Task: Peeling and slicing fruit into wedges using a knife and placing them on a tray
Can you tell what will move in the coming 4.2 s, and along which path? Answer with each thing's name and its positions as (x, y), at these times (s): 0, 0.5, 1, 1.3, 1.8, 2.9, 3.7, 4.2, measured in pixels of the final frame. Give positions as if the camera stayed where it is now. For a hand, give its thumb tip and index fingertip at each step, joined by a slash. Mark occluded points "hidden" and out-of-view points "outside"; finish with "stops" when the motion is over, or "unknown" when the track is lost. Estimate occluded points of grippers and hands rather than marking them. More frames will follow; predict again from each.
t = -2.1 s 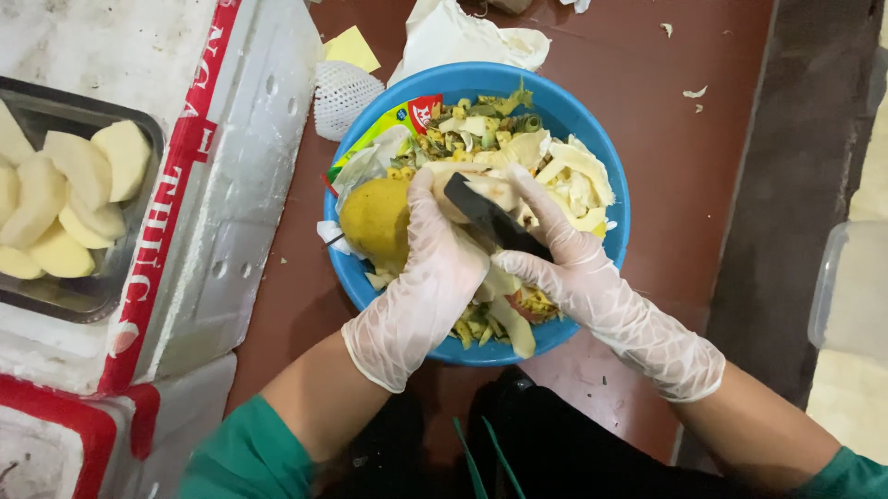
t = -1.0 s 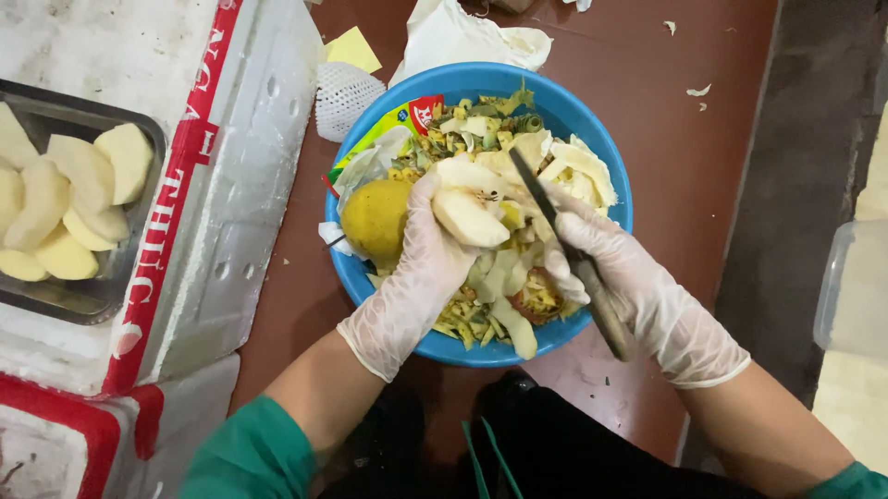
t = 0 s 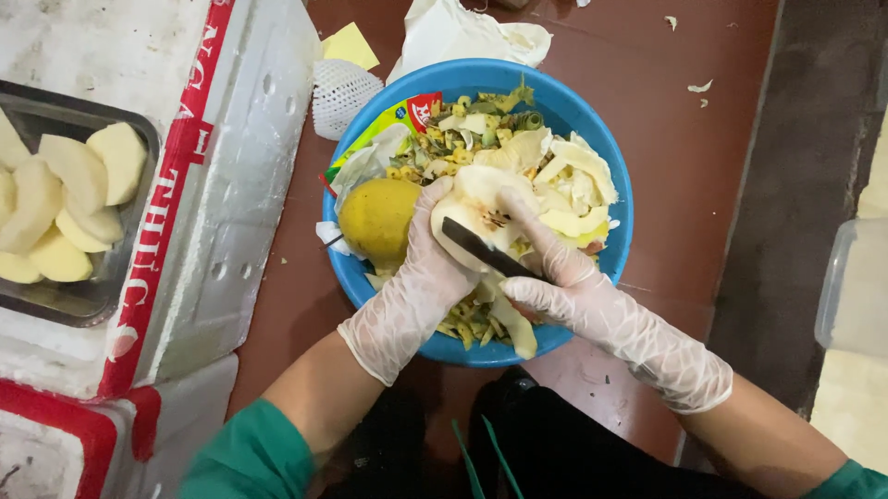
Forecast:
dark-bladed knife: (527, 274) (526, 265) (529, 274) (531, 266) (566, 279) (537, 286) (527, 273) (526, 262)
peeled pear half: (480, 215) (485, 220) (490, 221) (486, 224) (480, 197) (493, 210) (485, 198) (484, 195)
left hand: (458, 163)/(484, 172) (464, 176)/(484, 184) (477, 179)/(501, 185) (480, 181)/(500, 181) (445, 166)/(474, 176) (462, 192)/(482, 178) (523, 241)/(465, 153) (520, 214)/(462, 153)
right hand: (486, 296)/(491, 194) (499, 266)/(501, 192) (508, 274)/(506, 194) (508, 276)/(498, 203) (561, 244)/(536, 253) (519, 281)/(530, 202) (519, 272)/(523, 204) (520, 257)/(516, 204)

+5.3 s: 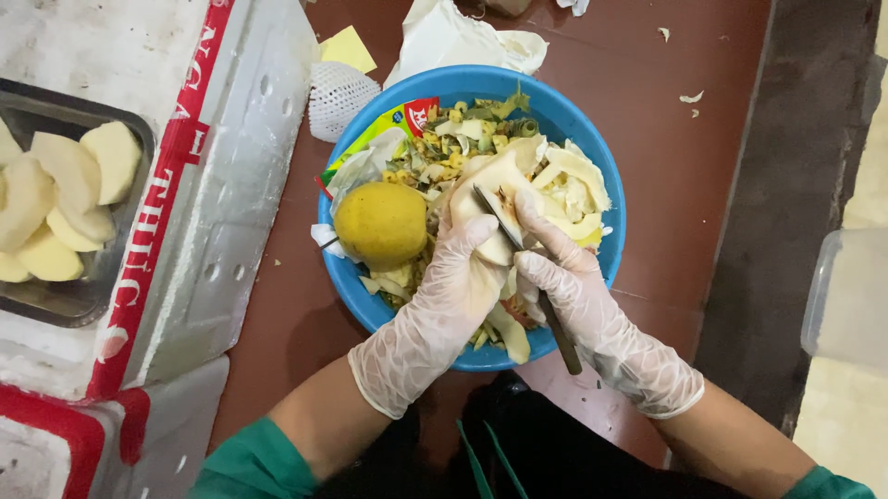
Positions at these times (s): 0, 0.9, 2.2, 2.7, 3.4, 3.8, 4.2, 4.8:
dark-bladed knife: (529, 277) (564, 274) (533, 298) (534, 284) (529, 288) (522, 284) (521, 284) (522, 299)
peeled pear half: (488, 208) (460, 214) (464, 233) (457, 222) (456, 233) (461, 239) (461, 242) (456, 265)
left hand: (499, 216)/(478, 171) (432, 211)/(440, 185) (417, 191)/(460, 195) (428, 182)/(463, 179) (461, 197)/(467, 183) (459, 197)/(463, 185) (468, 198)/(471, 200) (484, 216)/(486, 239)
right hand: (519, 260)/(517, 205) (559, 241)/(540, 208) (539, 312)/(527, 227) (525, 300)/(510, 231) (501, 297)/(483, 229) (501, 297)/(492, 243) (502, 292)/(488, 244) (493, 311)/(471, 259)

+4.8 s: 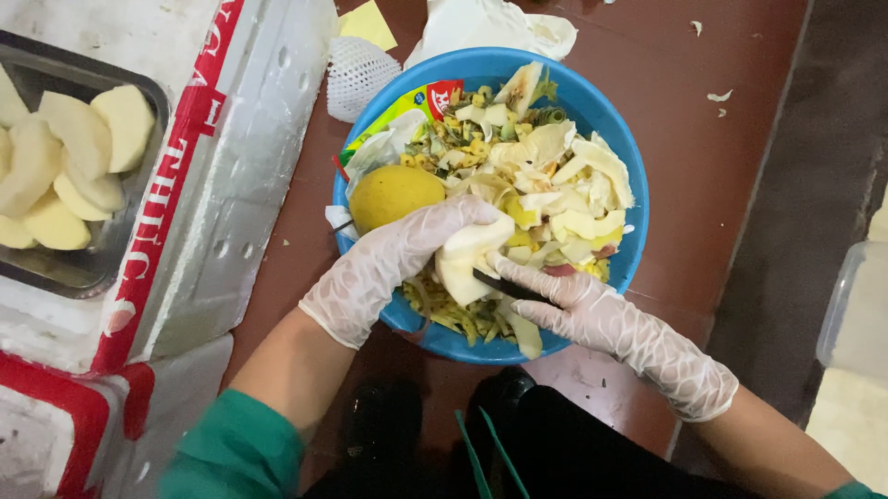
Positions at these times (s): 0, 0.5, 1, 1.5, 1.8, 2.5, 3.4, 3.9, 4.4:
dark-bladed knife: (538, 297) (539, 296) (582, 292) (545, 280) (548, 281) (540, 294) (544, 293) (520, 289) (503, 275)
peeled pear half: (472, 258) (472, 260) (460, 234) (458, 229) (463, 232) (473, 242) (476, 228) (453, 226) (439, 222)
left hand: (504, 208)/(503, 232) (497, 218)/(511, 242) (450, 177)/(475, 185) (434, 186)/(484, 203) (446, 181)/(482, 201) (444, 189)/(488, 219) (453, 229)/(455, 193) (437, 234)/(417, 187) (430, 215)/(423, 177)
right hand: (508, 306)/(488, 252) (512, 302)/(497, 261) (567, 263)/(561, 204) (522, 291)/(536, 210) (520, 270)/(521, 209) (512, 329)/(494, 211) (529, 286)/(503, 212) (505, 282)/(479, 212) (480, 257)/(460, 186)

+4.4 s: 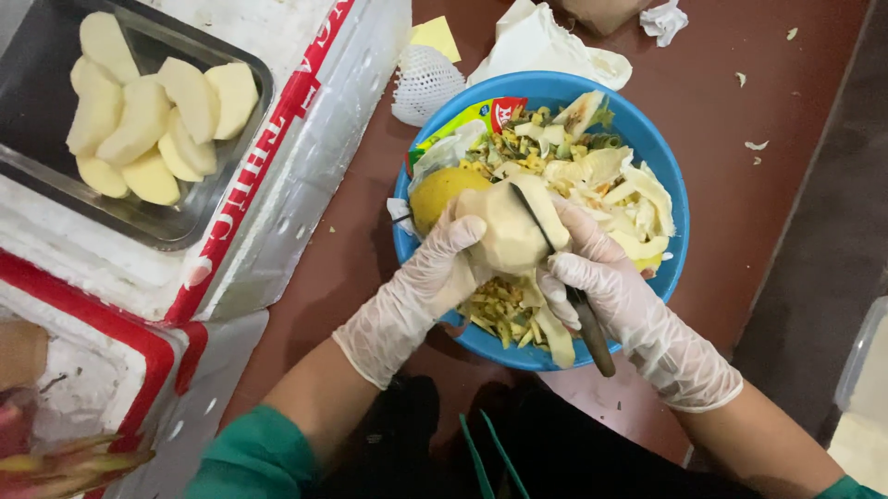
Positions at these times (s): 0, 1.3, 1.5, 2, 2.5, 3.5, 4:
dark-bladed knife: (569, 281) (211, 136) (395, 111) (541, 279) (554, 281) (556, 277) (525, 248)
peeled pear half: (502, 227) (478, 216) (474, 215) (483, 210) (492, 211) (489, 219) (465, 237)
peeled pear wedge: (541, 211) (193, 103) (190, 71) stops
peeled pear wedge: hidden hidden hidden hidden hidden (534, 195) (454, 179)
left hand: (497, 219)/(491, 184) (431, 211)/(463, 201) (442, 202)/(465, 190) (453, 207)/(487, 180) (480, 211)/(502, 175) (489, 219)/(478, 179) (466, 220)/(455, 210)
right hand: (550, 262)/(536, 195) (98, 62)/(115, 103) (328, 61)/(311, 25) (514, 259)/(501, 192) (529, 264)/(516, 189) (549, 235)/(523, 234) (521, 186)/(528, 263)

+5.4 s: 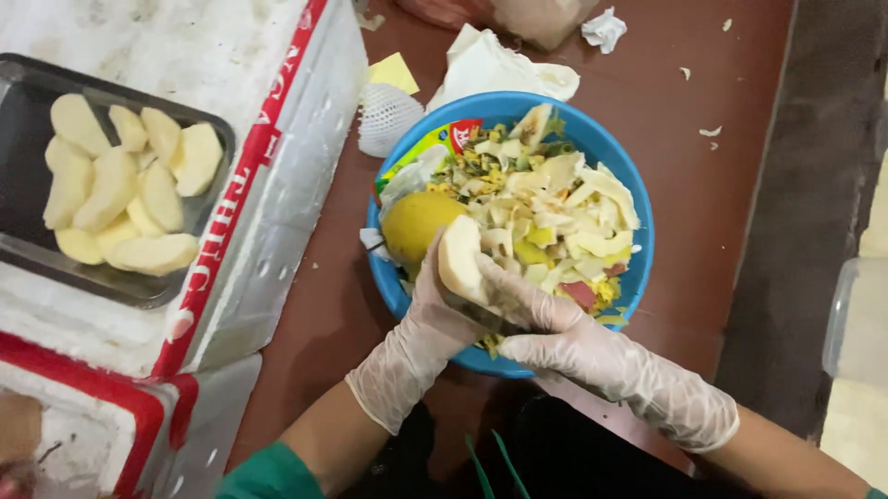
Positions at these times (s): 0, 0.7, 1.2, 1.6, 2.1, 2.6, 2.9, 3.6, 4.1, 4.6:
dark-bladed knife: (511, 330) (537, 313) (540, 300) (541, 293) (595, 301) (554, 311) (555, 306) (547, 294) (606, 313) (595, 280)
peeled pear half: (462, 259) (478, 246) (489, 250) (491, 257) (491, 258) (485, 248) (489, 253) (490, 252) (480, 243) (487, 230)
left hand: (437, 224)/(482, 233) (447, 201)/(498, 206) (457, 209)/(508, 215) (464, 229)/(506, 224) (456, 218)/(507, 216) (457, 220)/(495, 215) (471, 221)/(501, 205) (451, 223)/(492, 214) (455, 218)/(485, 214) (475, 220)/(469, 200)
right hand: (504, 349)/(478, 268) (490, 331)/(492, 234) (500, 313)/(502, 237) (501, 303)/(506, 235) (573, 263)/(549, 218) (518, 317)/(502, 251) (524, 315)/(508, 252) (519, 300)/(507, 250) (577, 264)/(573, 214) (586, 262)/(572, 217)

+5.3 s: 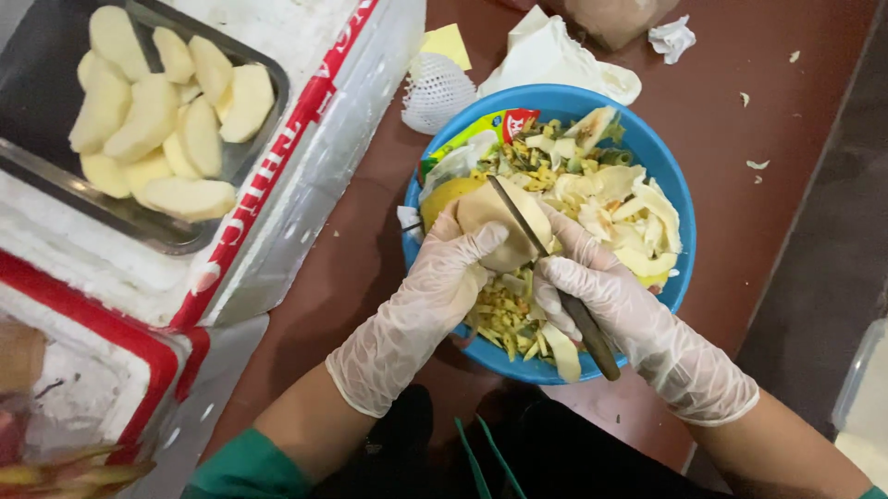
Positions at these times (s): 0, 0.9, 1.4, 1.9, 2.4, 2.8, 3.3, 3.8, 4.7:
dark-bladed knife: (558, 280) (441, 262) (276, 166) (303, 142) (461, 286) (478, 281) (473, 281) (255, 169) (257, 122)
peeled pear half: (497, 226) (376, 211) (243, 205) (352, 217) (409, 221) (393, 224) (408, 224) (419, 255) (408, 220)
peeled pear wedge: hidden (422, 188) (246, 86) (205, 151) stops
peeled pear wedge: hidden hidden hidden hidden hidden (420, 209) (429, 210) (153, 80) (12, 131)
left hand: (498, 228)/(485, 192) (393, 217)/(373, 182) (215, 199)/(211, 162) (302, 202)/(341, 167) (340, 199)/(418, 182) (416, 205)/(453, 212) (427, 198)/(433, 178) (418, 215)/(425, 199) (345, 192)/(404, 173)
right hand: (540, 263)/(512, 200) (407, 242)/(396, 177) (198, 125)/(205, 84) (214, 108)/(236, 46) (423, 268)/(405, 204) (451, 262)/(441, 204) (444, 257)/(438, 205) (183, 115)/(184, 102) (137, 76)/outside

